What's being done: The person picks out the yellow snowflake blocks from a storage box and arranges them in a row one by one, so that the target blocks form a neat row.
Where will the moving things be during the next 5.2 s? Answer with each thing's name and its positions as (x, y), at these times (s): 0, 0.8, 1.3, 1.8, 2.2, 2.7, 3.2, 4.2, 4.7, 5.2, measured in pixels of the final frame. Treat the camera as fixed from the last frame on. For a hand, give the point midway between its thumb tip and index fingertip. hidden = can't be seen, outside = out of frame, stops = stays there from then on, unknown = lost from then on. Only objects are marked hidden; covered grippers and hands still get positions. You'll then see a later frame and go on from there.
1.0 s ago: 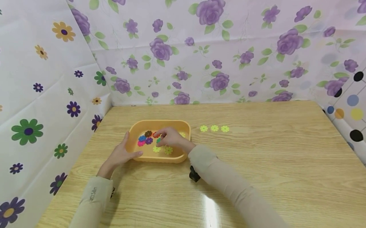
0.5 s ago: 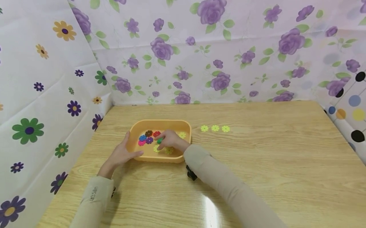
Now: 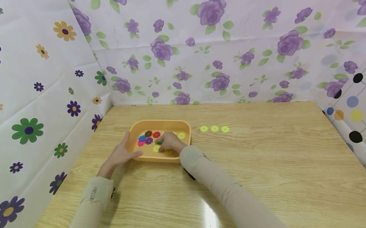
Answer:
yellow snowflake block: (156, 149) (157, 148) (156, 147) (153, 144) (152, 142) (156, 141) (161, 139) (174, 133) (184, 130) (192, 129)
right hand: (156, 145) (156, 147) (156, 145) (152, 142) (151, 140) (156, 139) (160, 137) (173, 132) (182, 129) (191, 127)

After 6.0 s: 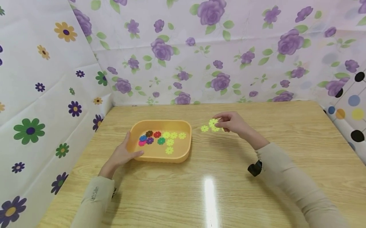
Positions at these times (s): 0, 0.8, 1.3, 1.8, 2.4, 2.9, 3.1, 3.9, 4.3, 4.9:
yellow snowflake block: (213, 123) (230, 121) (235, 123) (236, 126) (237, 128) stops
right hand: (211, 121) (228, 119) (233, 121) (234, 125) (235, 127) (236, 122) (234, 120) (218, 123) (207, 124) (190, 125)

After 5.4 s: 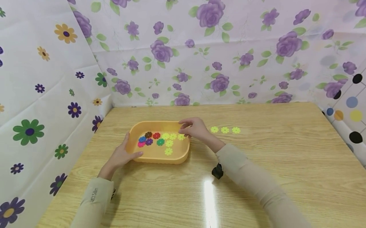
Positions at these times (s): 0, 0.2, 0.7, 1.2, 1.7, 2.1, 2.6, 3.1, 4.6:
right hand: (177, 127) (173, 127) (163, 131) (163, 135) (163, 135) (164, 137) (164, 138) (164, 137) (163, 133)

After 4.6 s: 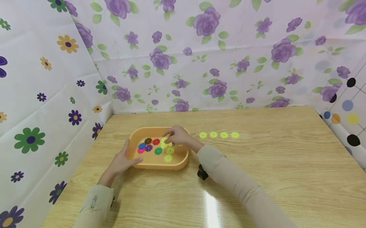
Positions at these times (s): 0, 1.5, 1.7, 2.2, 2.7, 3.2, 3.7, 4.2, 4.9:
yellow snowflake block: (164, 141) (179, 135) (182, 134) (189, 132) (198, 131) (209, 130) (222, 130) (232, 131) (241, 134)
right hand: (162, 138) (176, 132) (179, 132) (187, 129) (195, 129) (206, 128) (218, 127) (228, 128) (239, 131)

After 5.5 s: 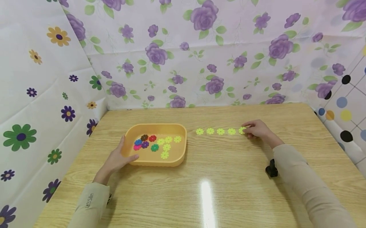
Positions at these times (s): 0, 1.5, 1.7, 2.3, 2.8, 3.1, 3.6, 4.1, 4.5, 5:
right hand: (239, 128) (234, 127) (230, 127) (215, 129) (204, 132) (196, 134) (184, 135) (171, 137) (162, 141) (161, 150)

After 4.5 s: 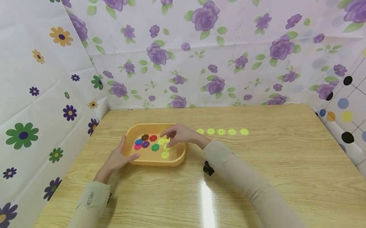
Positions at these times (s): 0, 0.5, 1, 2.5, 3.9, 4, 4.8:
yellow snowflake block: (165, 155) (165, 155) (165, 155) (163, 151) (163, 139) (164, 138) (166, 140)
right hand: (162, 141) (161, 150) (163, 154) (163, 151) (158, 141) (158, 140) (162, 141)

